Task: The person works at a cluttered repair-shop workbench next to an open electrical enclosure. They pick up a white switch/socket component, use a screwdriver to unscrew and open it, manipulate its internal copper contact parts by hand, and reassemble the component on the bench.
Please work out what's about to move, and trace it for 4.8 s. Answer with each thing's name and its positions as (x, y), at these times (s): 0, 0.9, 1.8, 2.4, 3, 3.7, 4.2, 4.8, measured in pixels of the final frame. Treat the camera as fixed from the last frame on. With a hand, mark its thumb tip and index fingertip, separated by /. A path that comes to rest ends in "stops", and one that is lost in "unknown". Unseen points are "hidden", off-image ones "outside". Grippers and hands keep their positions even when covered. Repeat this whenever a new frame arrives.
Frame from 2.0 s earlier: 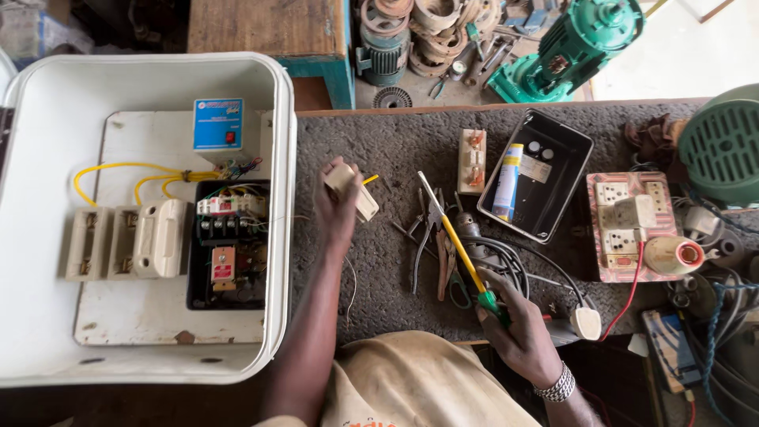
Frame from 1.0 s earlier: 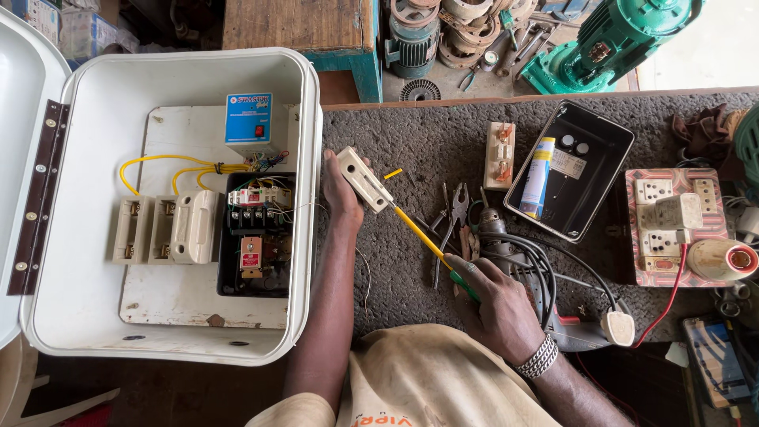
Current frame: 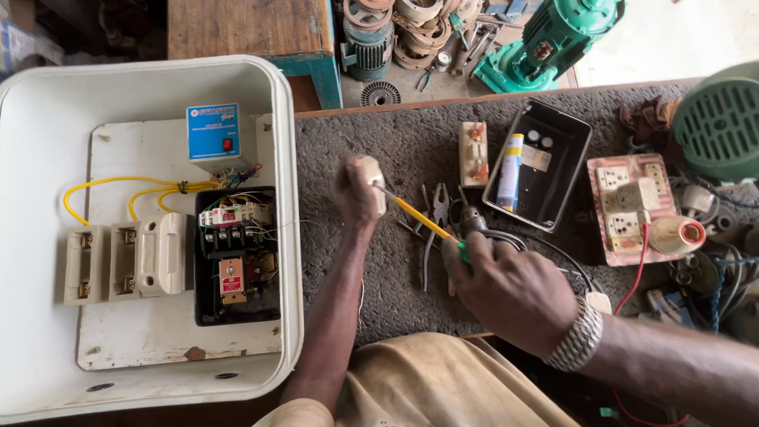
yellow screwdriver with green handle: (436, 230) (449, 242) (434, 242) (439, 245) (443, 243) (452, 242) (452, 252) (446, 254)
left hand: (350, 159)/(367, 162) (353, 171)/(368, 167) (349, 171)/(364, 178) (349, 177)/(364, 178) (350, 178)/(363, 179) (355, 180)/(368, 179) stops
right hand: (472, 279)/(447, 235) (490, 282)/(470, 250) (475, 287)/(456, 245) (486, 299)/(459, 255) (481, 290)/(459, 255) (494, 279)/(475, 248) (491, 275)/(479, 248) (482, 283)/(466, 256)

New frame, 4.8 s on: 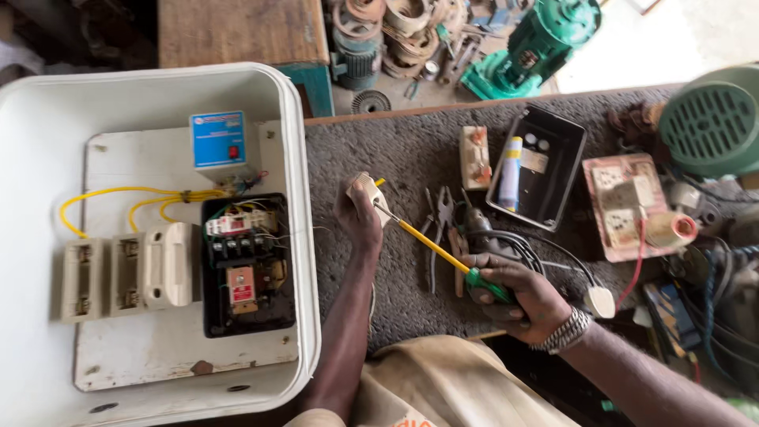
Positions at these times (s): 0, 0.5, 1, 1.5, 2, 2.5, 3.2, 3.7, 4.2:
yellow screwdriver with green handle: (447, 256) (439, 257) (451, 240) (457, 247) (449, 243) (447, 239) (448, 241) (447, 240) (451, 244)
left hand: (355, 185)/(365, 182) (354, 188)/(367, 182) (356, 181)/(369, 174) (364, 176)/(373, 170) (358, 177)/(367, 171) (354, 171)/(365, 171) (359, 169)/(366, 167) (357, 171)/(369, 175) (364, 170)/(373, 172)
right hand: (484, 284)/(466, 258) (476, 290)/(457, 262) (492, 278)/(475, 251) (491, 266)/(473, 241) (484, 275)/(466, 234) (480, 273)/(459, 237) (484, 269)/(466, 236) (487, 276)/(460, 242) (490, 260)/(469, 250)

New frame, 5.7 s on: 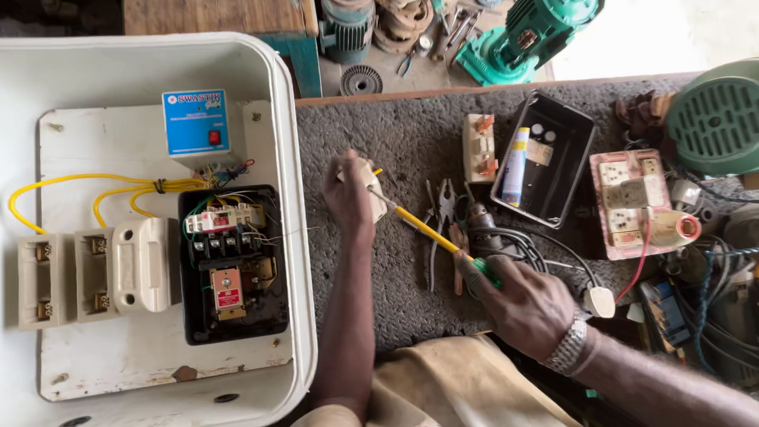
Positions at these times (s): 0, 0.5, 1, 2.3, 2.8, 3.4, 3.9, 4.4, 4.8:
white ceramic fuse holder: (370, 190) (379, 192) (374, 195) (369, 182) (357, 180) (343, 178) (355, 179) (382, 194) (383, 202)
yellow screwdriver with green handle: (441, 242) (455, 267) (457, 276) (446, 222) (436, 238) (458, 233) (437, 255) (438, 265) (445, 253)
left hand: (348, 159)/(357, 171) (363, 176)/(374, 181) (359, 179)/(369, 185) (349, 156)/(361, 161) (337, 148)/(347, 162) (302, 137)/(327, 142) (307, 138)/(335, 140) (342, 147)/(364, 149) (397, 177)/(393, 174)
right hand: (489, 292)/(458, 249) (499, 312)/(476, 275) (501, 305)/(477, 285) (491, 261)/(464, 221) (469, 279)/(451, 239) (496, 283)/(476, 251) (479, 295)/(453, 278) (480, 310)/(457, 283) (479, 306)/(462, 277)

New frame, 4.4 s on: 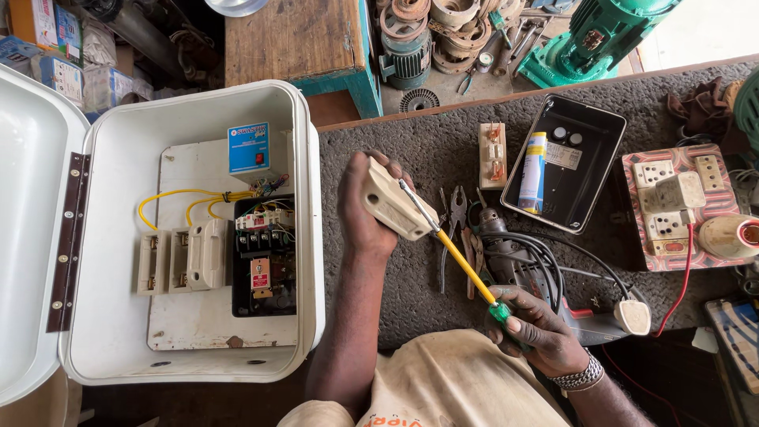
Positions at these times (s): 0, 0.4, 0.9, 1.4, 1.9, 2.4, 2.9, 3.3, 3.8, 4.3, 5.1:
white ceramic fuse holder: (397, 202) (396, 208) (392, 207) (378, 201) (373, 197) (391, 192) (386, 196) (380, 194) (380, 196) (393, 207) (407, 219)
yellow screwdriver with green handle: (470, 273) (478, 262) (487, 268) (474, 276) (487, 240) (466, 233) (485, 207) (487, 228) (471, 229) (478, 227) (507, 212)
left hand: (357, 162)/(383, 163) (405, 186)/(408, 183) (335, 172)/(375, 172) (324, 173)/(351, 167) (338, 170)/(362, 169) (371, 159)/(379, 170) (368, 167)/(377, 176) (342, 167)/(355, 170) (343, 166)/(352, 165) (374, 171)/(382, 176) (388, 176)/(401, 183)
right hand: (512, 321)/(490, 293) (513, 317)/(497, 287) (515, 327)/(503, 297) (509, 317)/(498, 276) (558, 291)/(511, 241) (504, 258)/(495, 223) (547, 223)/(500, 201) (536, 265)/(510, 223) (510, 269)/(487, 224) (503, 249)/(485, 217) (570, 221)/(531, 203)

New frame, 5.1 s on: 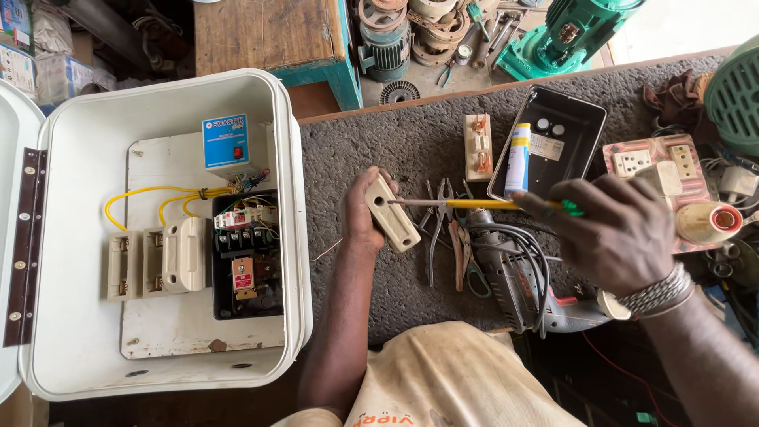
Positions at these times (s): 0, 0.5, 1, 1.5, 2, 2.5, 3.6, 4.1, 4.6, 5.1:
white ceramic fuse holder: (391, 213) (383, 198) (385, 191) (378, 169) (366, 166) (359, 172) (371, 174) (376, 181) (384, 198) (375, 201)
yellow screwdriver with green handle: (492, 204) (477, 221) (476, 221) (455, 239) (428, 252) (454, 220) (485, 206) (484, 183) (482, 197) (544, 185)
left hand: (372, 170)/(384, 177) (372, 163)/(376, 171) (368, 160)/(379, 163) (357, 141)/(371, 143) (314, 141)/(327, 139) (323, 148)/(333, 146) (337, 142)/(355, 142) (337, 140)/(355, 142) (349, 153)/(365, 157) (349, 155)/(359, 161)
right hand: (552, 212)/(516, 195) (513, 243)/(485, 209) (533, 264)/(491, 212) (487, 273)/(468, 240) (448, 285)/(433, 258) (497, 254)/(477, 216) (538, 211)/(500, 196) (520, 203)/(507, 184) (513, 221)/(498, 199) (570, 199)/(562, 183)

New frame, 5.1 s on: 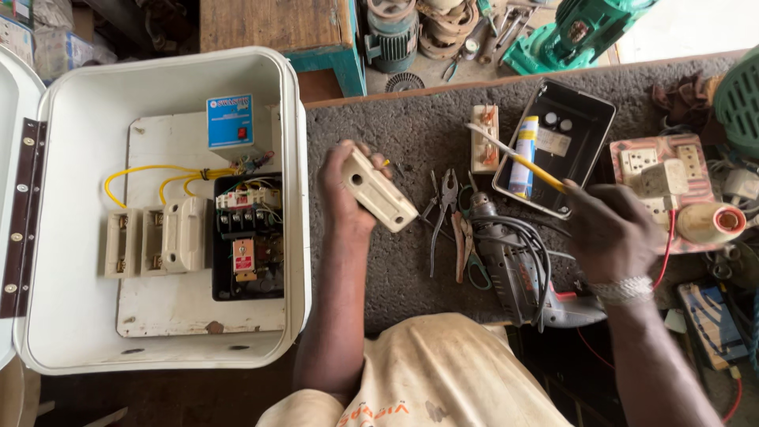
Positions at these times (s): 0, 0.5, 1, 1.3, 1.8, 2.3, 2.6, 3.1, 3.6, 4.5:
white ceramic fuse holder: (379, 190) (378, 185) (377, 168) (395, 195) (381, 152) (395, 164) (381, 140) (388, 141) (382, 136) (372, 166)
yellow screwdriver with green handle: (550, 180) (468, 223) (465, 214) (473, 209) (466, 205) (473, 205) (447, 248) (473, 194) (448, 220) (441, 215)
left hand: (356, 142)/(365, 148) (354, 149)/(360, 152) (371, 142)/(375, 146) (395, 162)/(402, 166) (378, 127)/(383, 126) (389, 127)/(397, 136) (360, 119)/(377, 115) (394, 121)/(401, 131) (361, 109)/(373, 106) (334, 137)/(348, 132)
right hand: (576, 195)/(569, 179) (508, 255)/(482, 222) (478, 229)/(457, 197) (536, 243)/(489, 203) (497, 244)/(475, 203) (504, 247)/(474, 202) (462, 273)/(442, 231) (505, 241)/(488, 191) (459, 245)/(447, 211) (478, 255)/(450, 208)

